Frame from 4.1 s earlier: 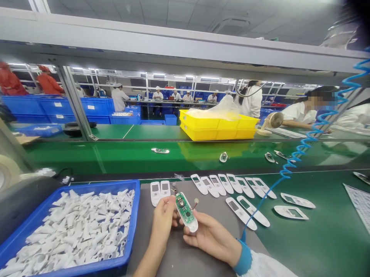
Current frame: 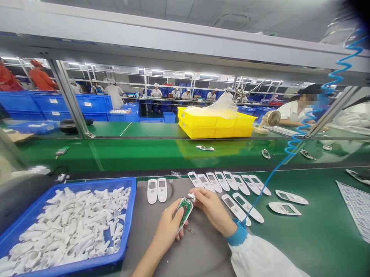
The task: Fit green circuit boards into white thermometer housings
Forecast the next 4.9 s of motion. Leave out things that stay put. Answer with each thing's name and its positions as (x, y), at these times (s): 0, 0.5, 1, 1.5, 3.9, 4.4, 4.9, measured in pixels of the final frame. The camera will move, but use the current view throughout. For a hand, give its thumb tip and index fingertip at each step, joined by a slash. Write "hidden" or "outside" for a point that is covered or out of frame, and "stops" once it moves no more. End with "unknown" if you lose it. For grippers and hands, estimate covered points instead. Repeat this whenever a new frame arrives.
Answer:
white thermometer housing: (184, 213) (184, 212) (186, 213) (187, 213) hidden hidden (174, 211)
white plastic probe tip: (191, 197) (189, 198) (189, 199) (190, 197) hidden hidden (168, 193)
right hand: (194, 191)/(190, 193) (192, 192)/(190, 197) (191, 192)/(189, 196) (187, 198)/(190, 202) unknown

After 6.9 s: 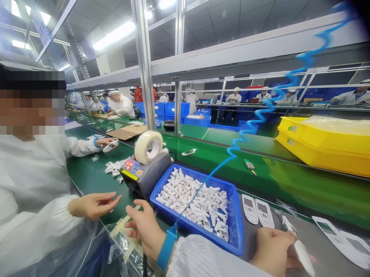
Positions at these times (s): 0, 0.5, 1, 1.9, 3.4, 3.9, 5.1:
white thermometer housing: (299, 249) (299, 249) (311, 245) (357, 251) outside (345, 245) (353, 248)
green circuit board: hidden hidden hidden hidden hidden (342, 238) (356, 243)
white plastic probe tip: (286, 222) (286, 223) (303, 215) (346, 216) (365, 222) (316, 210) (325, 213)
piece of clear tape: hidden (120, 201) (319, 224) (329, 230) hidden hidden hidden
left hand: (289, 229)/(300, 239) (278, 226)/(277, 221) (294, 230)/(303, 235) (317, 238)/(317, 237) (322, 238)/(332, 242) (311, 231)/(292, 224) (306, 224)/(299, 222)
right hand: (129, 206)/(134, 201) (121, 203)/(125, 205) (316, 224)/(318, 233) (337, 238)/(340, 256) (348, 238)/(322, 227) (335, 261)/(309, 245) (329, 261)/(311, 257)

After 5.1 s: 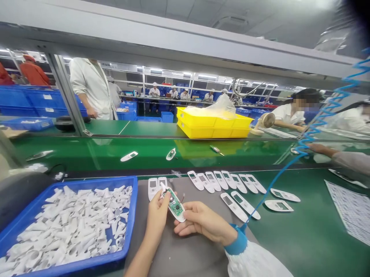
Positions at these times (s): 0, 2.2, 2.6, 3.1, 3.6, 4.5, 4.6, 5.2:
white thermometer housing: (175, 206) (231, 152) (261, 148) stops
green circuit board: (174, 203) hidden (261, 147) stops
white plastic probe tip: (164, 188) hidden (257, 144) stops
green circuit board: (216, 150) (229, 149) (188, 198) (189, 228) (187, 204) (190, 205) (189, 205) (180, 201)
right hand: (180, 213)/(176, 216) (228, 147)/(228, 146) (191, 176)/(189, 179) (194, 195)/(191, 194) (197, 203)/(194, 201) (193, 202)/(194, 209) (192, 201)/(192, 208) (207, 190)/(206, 197)

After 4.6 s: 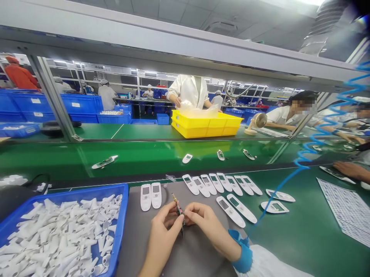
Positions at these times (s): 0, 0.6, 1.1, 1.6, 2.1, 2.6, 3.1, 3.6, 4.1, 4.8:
green circuit board: (180, 215) (172, 212) (184, 214) (188, 223) (180, 216) (180, 225) (183, 226) (184, 224) (176, 220) (177, 215)
white thermometer housing: (187, 158) (187, 158) (187, 158) (187, 158) (187, 158) (187, 158) (187, 158) (179, 179) (164, 214) (178, 213)
left hand: (184, 216)/(181, 203) (166, 202)/(169, 194) (186, 220)/(186, 206) (179, 210)/(182, 204) (168, 206)/(173, 204) (175, 211)/(179, 207) (178, 209)/(180, 205) (180, 210)/(183, 208) (169, 207)/(174, 197) (174, 206)/(171, 198)
right hand: (185, 209)/(186, 217) (200, 197)/(200, 205) (187, 210)/(189, 214) (192, 206)/(193, 217) (193, 202)/(190, 207) (167, 179)/(169, 181) (198, 158)/(199, 156) unknown

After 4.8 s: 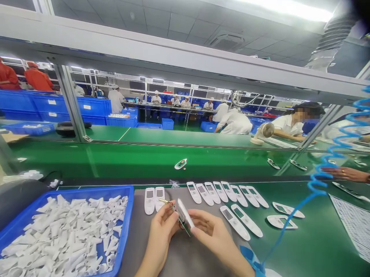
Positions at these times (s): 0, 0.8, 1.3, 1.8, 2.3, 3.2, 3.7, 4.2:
green circuit board: (182, 220) (181, 223) (175, 224) hidden hidden (185, 227) (183, 227) (187, 225)
white thermometer housing: (186, 215) (184, 227) (169, 235) hidden hidden (190, 228) (188, 227) (193, 224)
white plastic probe tip: hidden hidden hidden hidden (168, 195) (196, 209) (192, 220) (194, 214)
left hand: (178, 210)/(176, 202) (176, 206)/(178, 214) (181, 215)/(180, 213) unknown
right hand: (190, 228)/(186, 213) (188, 227)/(180, 226) (190, 210)/(188, 221) (102, 230)/(101, 234) (172, 196)/(167, 194) (200, 206)/(197, 206) (195, 215)/(192, 219) (197, 207)/(193, 210)

